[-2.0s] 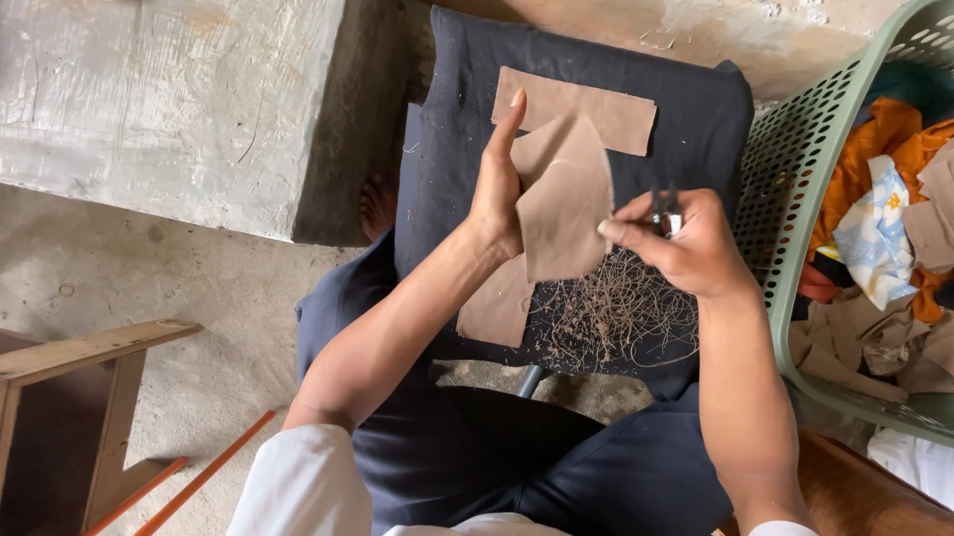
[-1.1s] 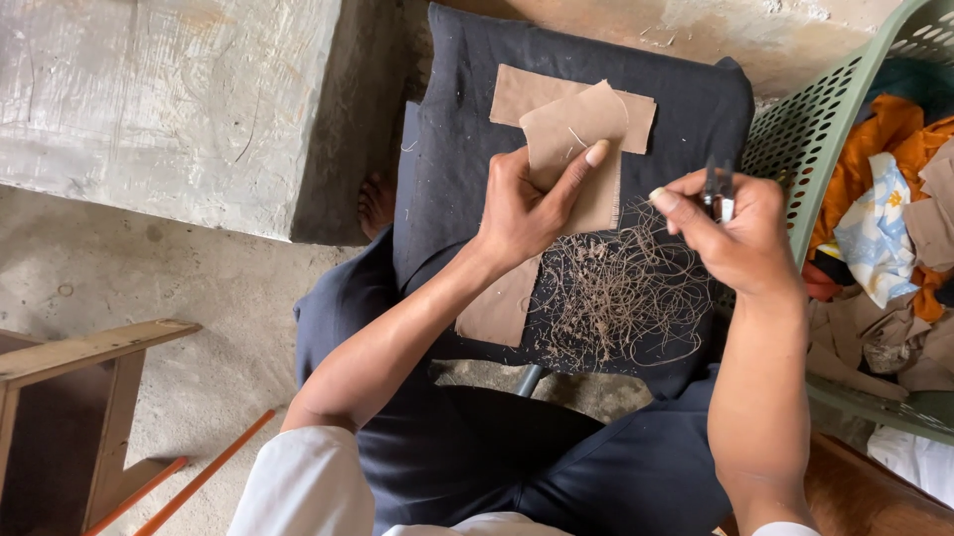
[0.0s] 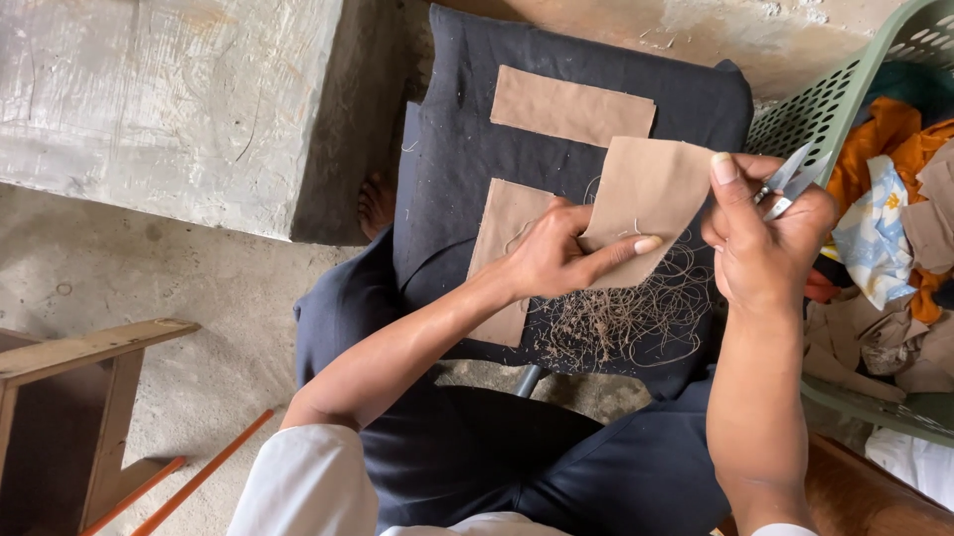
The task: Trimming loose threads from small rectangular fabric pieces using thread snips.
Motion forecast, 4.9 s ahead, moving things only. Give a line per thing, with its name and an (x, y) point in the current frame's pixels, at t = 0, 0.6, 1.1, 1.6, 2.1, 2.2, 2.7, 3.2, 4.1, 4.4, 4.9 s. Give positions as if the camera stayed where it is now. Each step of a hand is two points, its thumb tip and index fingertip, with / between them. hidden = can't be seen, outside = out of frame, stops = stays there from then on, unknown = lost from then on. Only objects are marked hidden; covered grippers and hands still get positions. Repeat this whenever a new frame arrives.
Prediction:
tan rectangular fabric piece: (644, 205) (612, 208) (614, 208) (610, 203) (593, 173) (592, 173) (581, 179) (568, 195) (601, 196) stops
metal thread snips: (784, 185) (746, 190) (738, 187) (755, 184) (889, 164) (876, 167) (707, 200) (651, 218) (704, 196) (709, 198) (743, 195)
left hand: (645, 248)/(594, 261) (607, 176)/(571, 223) (604, 176)/(571, 223) (597, 173)/(576, 215) (574, 144)/(554, 193) (573, 144)/(550, 195) (563, 134)/(569, 174) (537, 125)/(597, 164) (630, 213)/(630, 147) (633, 230)/(638, 153) (629, 229)/(637, 156)
right hand: (723, 163)/(722, 174) (701, 162)/(682, 179) (680, 170)/(675, 190) (711, 155)/(694, 189) (847, 139)/(824, 167) (843, 133)/(815, 165) (644, 207)/(652, 149) (599, 234)/(598, 231) (644, 192)/(644, 198) (652, 200)/(656, 216) (678, 201)/(679, 206)

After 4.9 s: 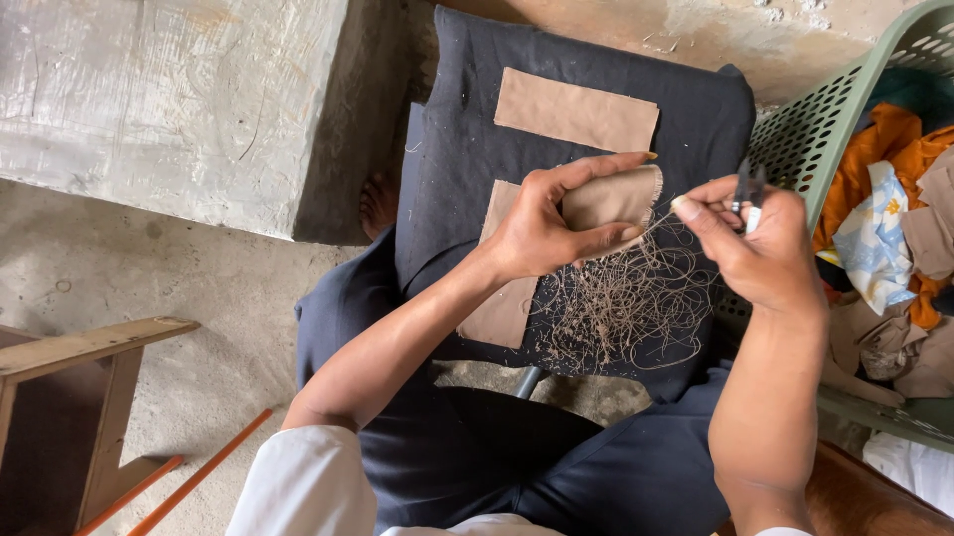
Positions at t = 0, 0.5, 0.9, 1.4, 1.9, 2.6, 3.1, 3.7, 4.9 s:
tan rectangular fabric piece: (611, 201) (610, 198) (604, 188) (595, 180) (580, 156) (582, 156) (580, 152) (588, 159) (610, 277)
metal thread snips: (747, 199) (733, 213) (689, 212) (691, 218) (705, 208) (699, 206) (708, 198) (719, 202) (715, 249)
left hand: (633, 232)/(642, 159) (632, 232)/(636, 142) (635, 227)/(631, 129) (631, 210)/(612, 109) (613, 177)/(572, 93) (611, 182)/(566, 97) (607, 178)/(560, 96) (608, 186)/(565, 106) (644, 256)/(657, 220)
right hand: (682, 204)/(682, 209) (671, 220)/(671, 180) (629, 230)/(629, 231) (627, 235)/(631, 250) (643, 223)/(639, 236) (639, 214)/(628, 213) (648, 206)/(635, 211) (658, 204)/(650, 194) (662, 251)/(656, 256)

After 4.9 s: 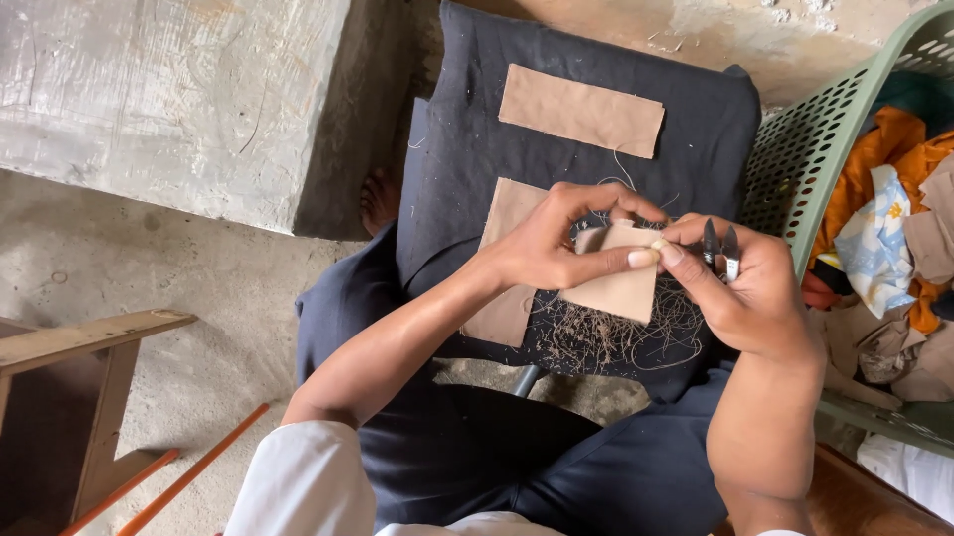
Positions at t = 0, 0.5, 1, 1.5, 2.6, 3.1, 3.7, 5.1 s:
tan rectangular fabric piece: (614, 277) (607, 251) (609, 253) (608, 249) stops
metal thread snips: (720, 250) (730, 232) (721, 230) (737, 219) hidden hidden hidden hidden
left hand: (649, 257)/(663, 220) (637, 223)/(633, 236) (637, 227)/(636, 236) (630, 217)/(633, 224) (629, 195)/(634, 201) (626, 198)/(632, 200) (628, 195)/(633, 198) (635, 203)/(637, 208)
right hand: (666, 252)/(661, 256) (678, 220)/(661, 216) (658, 221)/(654, 220) (676, 209)/(669, 195) (664, 205)/(632, 235) (664, 204)/(632, 229) (661, 204)/(631, 223) (662, 202)/(636, 248)

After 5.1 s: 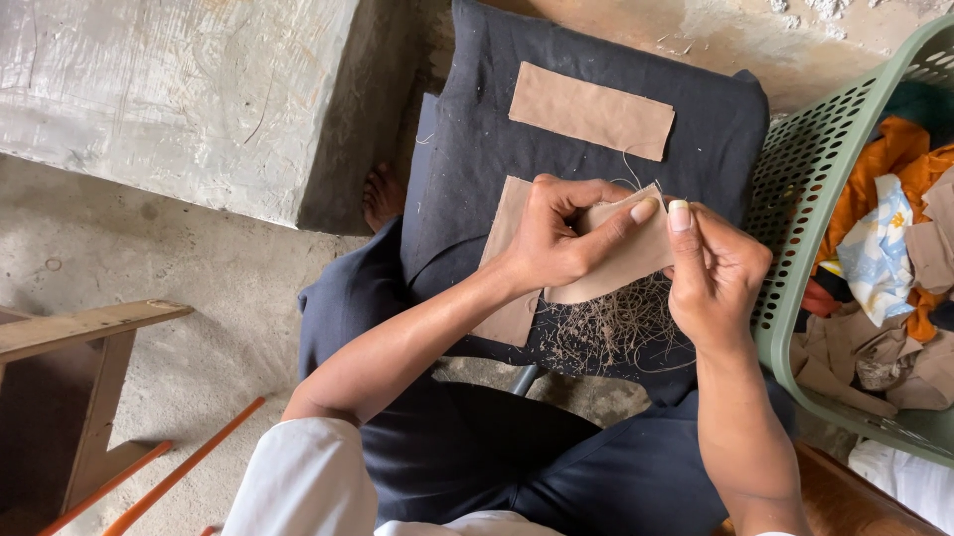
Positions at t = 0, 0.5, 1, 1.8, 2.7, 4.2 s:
tan rectangular fabric piece: (617, 249) (613, 236) (617, 224) (639, 206) (734, 188) (675, 235)
metal thread snips: hidden (699, 213) (731, 216) (749, 210) (928, 193) (782, 246)
left hand: (654, 207)/(656, 212) (638, 192)/(644, 200) (626, 178)/(626, 197) (639, 187)/(638, 176) (644, 216)/(652, 195) (660, 287)/(641, 281)
right hand: (678, 206)/(649, 252) (675, 219)/(670, 201) (699, 206)/(692, 221) (682, 205)/(688, 218) (868, 172)/(893, 205) (712, 238)/(717, 257)

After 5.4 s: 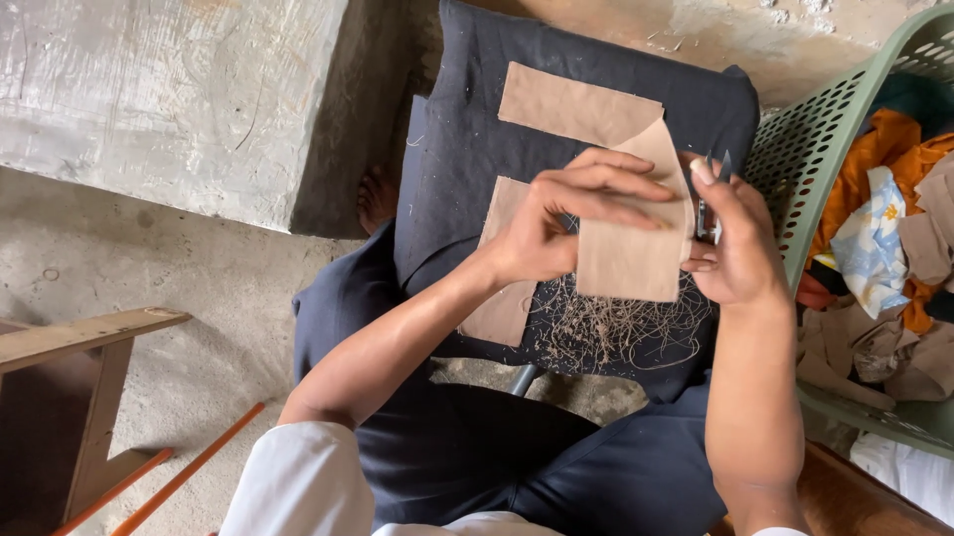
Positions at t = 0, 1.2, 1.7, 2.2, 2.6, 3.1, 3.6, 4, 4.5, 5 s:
tan rectangular fabric piece: (637, 223) (599, 212) (604, 227) (603, 228) (602, 227) (602, 228) (601, 228) (601, 228) (597, 211) (599, 201)
metal thread snips: (711, 197) (721, 222) (732, 213) (734, 212) (736, 214) (732, 214) (733, 209) (732, 210) (772, 198) (865, 181)
left hand: (613, 229)/(658, 222) (627, 184)/(634, 181) (634, 194)/(640, 190) (635, 195)/(640, 195) (633, 191)/(637, 193) (634, 193)/(638, 195) (633, 193)/(638, 196) (633, 195)/(638, 195) (623, 177)/(628, 179) (612, 165)/(617, 167)
right hand: (695, 174)/(673, 188) (653, 217)/(652, 206) (668, 198)/(655, 202) (671, 199)/(660, 205) (674, 198)/(663, 187) (669, 198)/(660, 194) (677, 193)/(663, 209) (663, 195)/(659, 209) (721, 171)/(706, 195) (822, 149)/(804, 173)

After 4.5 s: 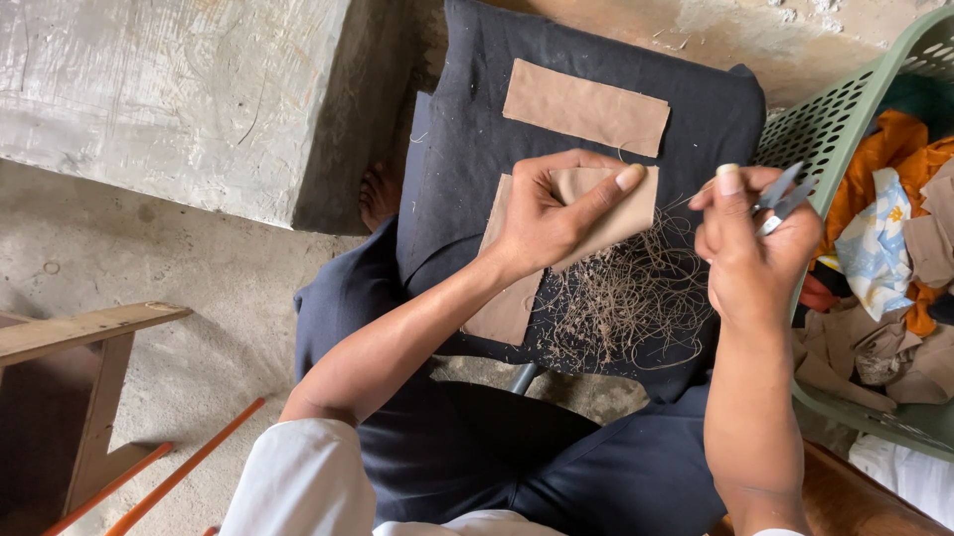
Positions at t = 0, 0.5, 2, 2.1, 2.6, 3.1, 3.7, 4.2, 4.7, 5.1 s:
tan rectangular fabric piece: (604, 211) (605, 201) (613, 187) (619, 178) (620, 206) (623, 205) (617, 191) (625, 195) (693, 200) (629, 239)
metal thread snips: (781, 199) (875, 184) (708, 208) (718, 200) (721, 215) (746, 216) (814, 219) (739, 212) (791, 202) (705, 247)
left hand: (631, 177)/(635, 179) (620, 165)/(624, 167) (581, 128)/(570, 88) (609, 167)/(558, 69) (642, 211)/(657, 181) (640, 215)/(659, 182) (634, 193)/(643, 166) (642, 207)/(645, 138) (655, 271)/(647, 120) (645, 201)/(654, 198)
right hand: (729, 173)/(713, 196) (831, 151)/(813, 175) (641, 211)/(648, 213) (653, 197)/(663, 201) (656, 217)/(665, 234) (680, 217)/(682, 226) (740, 212)/(745, 224) (700, 214)/(671, 202) (721, 187)/(724, 203) (641, 255)/(693, 284)

